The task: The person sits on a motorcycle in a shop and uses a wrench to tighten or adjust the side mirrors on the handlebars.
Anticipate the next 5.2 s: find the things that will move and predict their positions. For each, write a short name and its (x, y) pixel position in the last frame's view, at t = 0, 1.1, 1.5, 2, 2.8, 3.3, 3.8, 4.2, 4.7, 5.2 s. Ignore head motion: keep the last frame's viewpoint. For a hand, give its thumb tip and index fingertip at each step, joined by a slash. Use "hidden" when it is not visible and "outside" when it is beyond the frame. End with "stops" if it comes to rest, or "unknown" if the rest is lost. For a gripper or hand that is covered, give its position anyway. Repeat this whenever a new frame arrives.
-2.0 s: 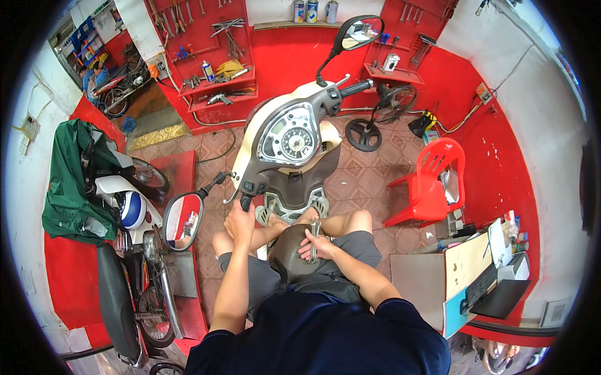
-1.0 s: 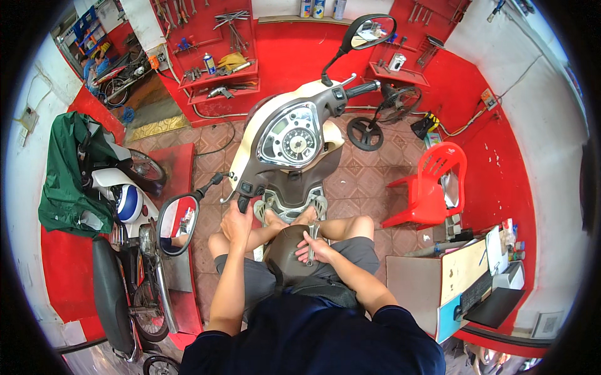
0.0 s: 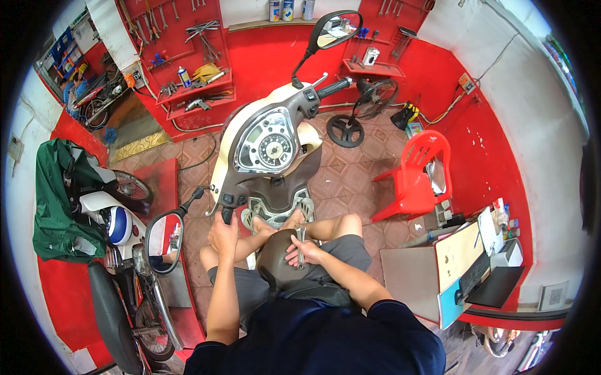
bunch of steel wrenches: (300, 246) (303, 246) (301, 246) (301, 245) (318, 213) (344, 102) (350, 88) (347, 86) (347, 86) (342, 85)
left hand: (235, 214)/(223, 212) (235, 212)/(225, 216) (234, 213)/(225, 216) (236, 214)/(224, 214) (262, 208)/(257, 210) (302, 92)/(285, 74) (306, 81)/(301, 77) (303, 77)/(298, 73) (304, 81)/(299, 74) (303, 84)/(296, 71)
right hand: (293, 235)/(288, 251) (294, 235)/(290, 251) (293, 235)/(289, 251) (293, 235)/(288, 250) (311, 209)/(308, 217) (330, 101)/(334, 112) (335, 83)/(342, 93) stops

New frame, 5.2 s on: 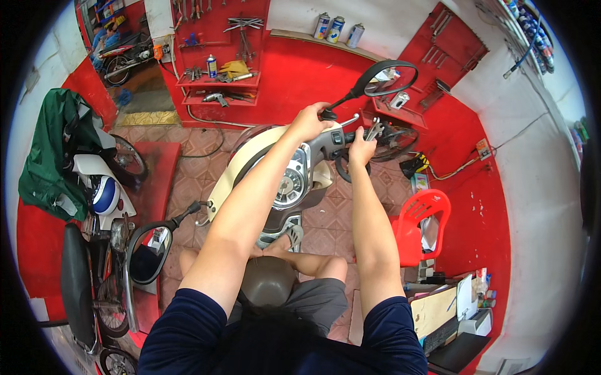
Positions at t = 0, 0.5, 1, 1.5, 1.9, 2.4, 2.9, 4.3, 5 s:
black side mirror: (381, 81) (387, 83) (382, 84) (381, 85) (320, 117) (342, 56) (279, 68) (268, 95) (301, 101)
left hand: (335, 122)/(332, 105) (334, 123)/(335, 110) (341, 113)/(339, 101) (382, 103)/(362, 101) (339, 98)/(335, 110) (345, 87)/(338, 96) (319, 90)/(320, 94) (322, 102)/(321, 98) (328, 108)/(327, 100)

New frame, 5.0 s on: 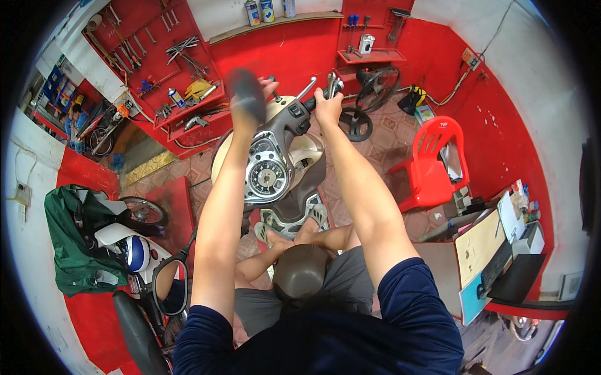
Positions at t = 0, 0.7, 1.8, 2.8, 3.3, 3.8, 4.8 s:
black side mirror: (247, 94) (277, 76) (209, 73) (282, 79) (212, 67) (295, 28) (303, 70)
left hand: (272, 88)/(268, 81) (273, 86)/(268, 79) (254, 75)/(261, 77) (272, 90)/(272, 81) (255, 72)/(257, 71) (290, 63)/(289, 65) (256, 70)/(261, 64)

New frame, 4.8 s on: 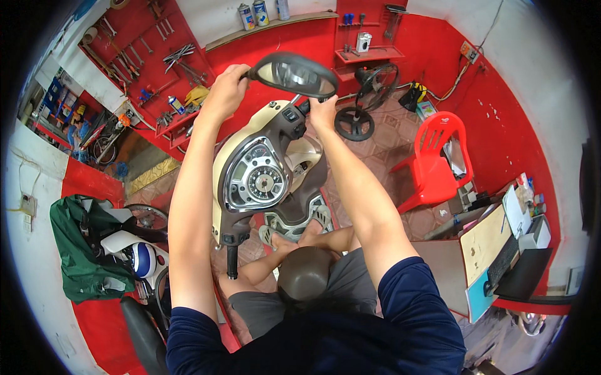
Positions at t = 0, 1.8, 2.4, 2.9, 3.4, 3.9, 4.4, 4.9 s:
black side mirror: (291, 75) (304, 284) (303, 283) (309, 294) (308, 295) (305, 299) stops
black side mirror: (162, 295) (162, 295) (162, 295) (162, 295) (162, 295) (176, 291) (176, 290) (150, 257)
bunch of steel wrenches: hidden (324, 257) (326, 255) (317, 260) (311, 263) (302, 250) (288, 235) (269, 232)
left hand: (247, 77)/(251, 70) (277, 254)/(274, 245) (300, 260)/(294, 253) (316, 280)/(307, 269) (313, 283)/(305, 273) (196, 239)/(201, 234) (180, 236)/(198, 235) (171, 217)/(187, 227)
right hand: (312, 92)/(328, 96) (311, 276)/(311, 263) (315, 272)/(320, 260) (318, 278)/(319, 272) (312, 277)/(312, 272) (297, 265)/(299, 260) (282, 247)/(283, 243) (265, 244)/(266, 236)

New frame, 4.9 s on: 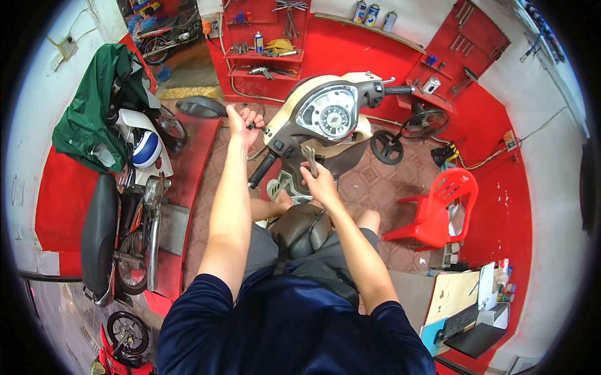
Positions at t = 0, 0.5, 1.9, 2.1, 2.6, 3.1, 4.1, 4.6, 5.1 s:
black side mirror: (208, 109) (253, 66) (217, 95) (267, 68) (218, 97) (221, 150) (207, 104) (224, 144) (235, 75)
bunch of steel wrenches: (311, 161) (310, 137) (312, 134) (317, 135) stops
left hand: (232, 103)/(241, 119) (264, 101)/(261, 103) (244, 107)/(250, 109) (267, 105)/(266, 106) (242, 108)/(248, 108) (253, 125)/(251, 122) (237, 111)/(243, 110) (253, 127)/(251, 121) (254, 99)/(254, 101)
right hand: (303, 168)/(304, 165) (303, 142)/(311, 132) (315, 147)/(320, 125) (317, 148)/(323, 127) (315, 150)/(320, 128) stops

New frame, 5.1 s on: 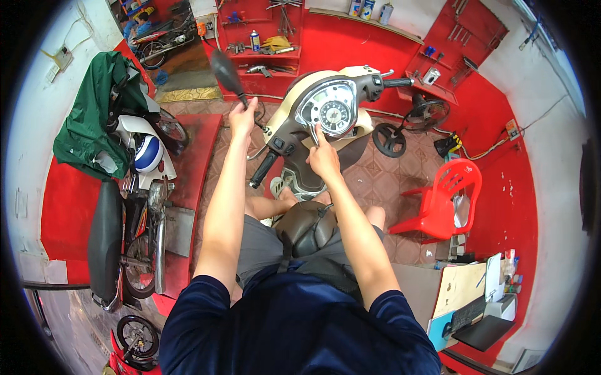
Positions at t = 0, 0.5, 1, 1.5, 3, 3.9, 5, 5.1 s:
black side mirror: (229, 76) (241, 134) (198, 115) (253, 64) (205, 158) (325, 224) (308, 232) (308, 234)
bunch of steel wrenches: (315, 136) (313, 136) (314, 137) (314, 137) (315, 137) (350, 192) (332, 213) (337, 213)
left hand: (250, 99)/(250, 101) (255, 126)/(253, 120) (234, 115)/(234, 111) (264, 91)/(255, 103) (234, 127)/(235, 122) (300, 204)/(312, 201) (311, 212)/(308, 213) (312, 216)/(309, 215)
right hand: (316, 150)/(319, 125) (318, 151)/(319, 125) (317, 151)/(320, 125) (317, 151)/(320, 125) (317, 152)/(320, 126) (339, 200)/(341, 205) (318, 219)/(322, 219) (322, 215)/(325, 221)

